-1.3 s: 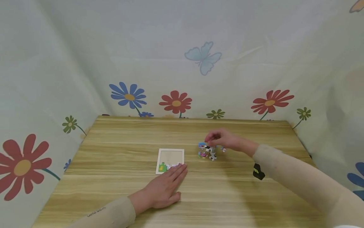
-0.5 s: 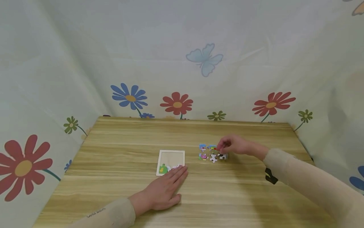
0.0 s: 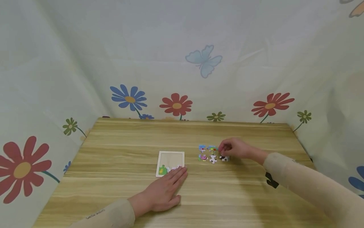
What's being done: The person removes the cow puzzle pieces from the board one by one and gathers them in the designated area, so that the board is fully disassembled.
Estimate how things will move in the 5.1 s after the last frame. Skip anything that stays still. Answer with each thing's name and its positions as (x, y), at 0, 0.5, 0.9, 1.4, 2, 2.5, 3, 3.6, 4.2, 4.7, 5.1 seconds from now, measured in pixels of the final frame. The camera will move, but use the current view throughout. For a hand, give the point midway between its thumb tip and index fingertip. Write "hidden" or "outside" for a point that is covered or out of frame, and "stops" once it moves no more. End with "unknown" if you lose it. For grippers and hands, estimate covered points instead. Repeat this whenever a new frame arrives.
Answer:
right hand: (216, 152) (217, 152) (218, 153) (219, 158) (219, 158) (216, 156) (207, 155) (189, 154) (176, 154) (167, 155) (163, 160)

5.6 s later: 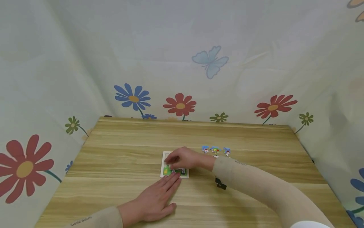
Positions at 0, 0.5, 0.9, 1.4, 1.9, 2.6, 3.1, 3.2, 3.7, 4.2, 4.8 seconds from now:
green-and-yellow corner puzzle piece: (167, 170) (167, 171) (167, 170) (167, 171) (173, 165) (191, 160) (200, 158) (203, 159) (207, 163) (207, 167) (207, 169)
right hand: (165, 163) (165, 165) (163, 164) (163, 163) (169, 155) (186, 151) (196, 151) (197, 151) (201, 155) (202, 159) (201, 161)

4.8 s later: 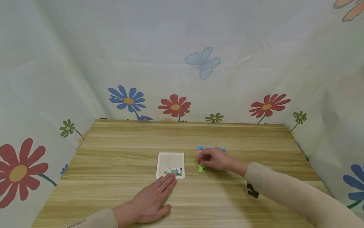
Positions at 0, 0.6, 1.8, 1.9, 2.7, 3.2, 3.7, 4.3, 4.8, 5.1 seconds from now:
right hand: (197, 162) (197, 162) (188, 155) (185, 155) (170, 158) (167, 163) (165, 166) (165, 168) stops

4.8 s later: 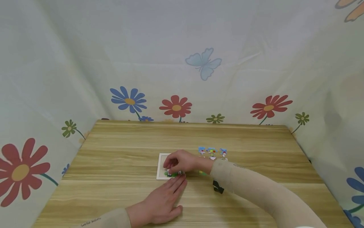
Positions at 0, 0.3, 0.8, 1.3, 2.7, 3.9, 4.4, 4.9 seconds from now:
cow front legs and grass puzzle piece: (170, 174) (171, 174) (170, 172) (174, 166) (207, 160) (213, 169) stops
right hand: (164, 168) (164, 169) (163, 166) (168, 158) (200, 153) (206, 164) (205, 165) (202, 161)

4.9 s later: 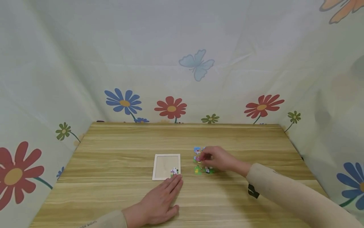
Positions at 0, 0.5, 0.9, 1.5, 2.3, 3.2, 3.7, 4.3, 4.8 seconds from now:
left hand: (177, 191) (177, 190) (175, 189) (160, 185) (160, 186) unknown
right hand: (197, 160) (178, 160) (170, 162) (169, 166) (168, 168) (167, 170) (166, 170) (167, 169) (171, 161)

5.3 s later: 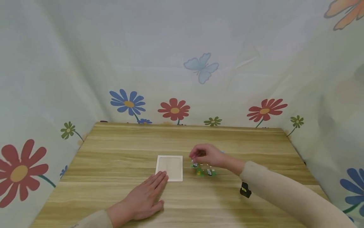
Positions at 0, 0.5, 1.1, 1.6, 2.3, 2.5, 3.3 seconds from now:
cow hind legs corner puzzle piece: (195, 165) (206, 164) (219, 164) (225, 166) (225, 172) stops
right hand: (188, 158) (199, 156) (211, 157) (218, 158) (217, 166) (217, 166) (215, 168)

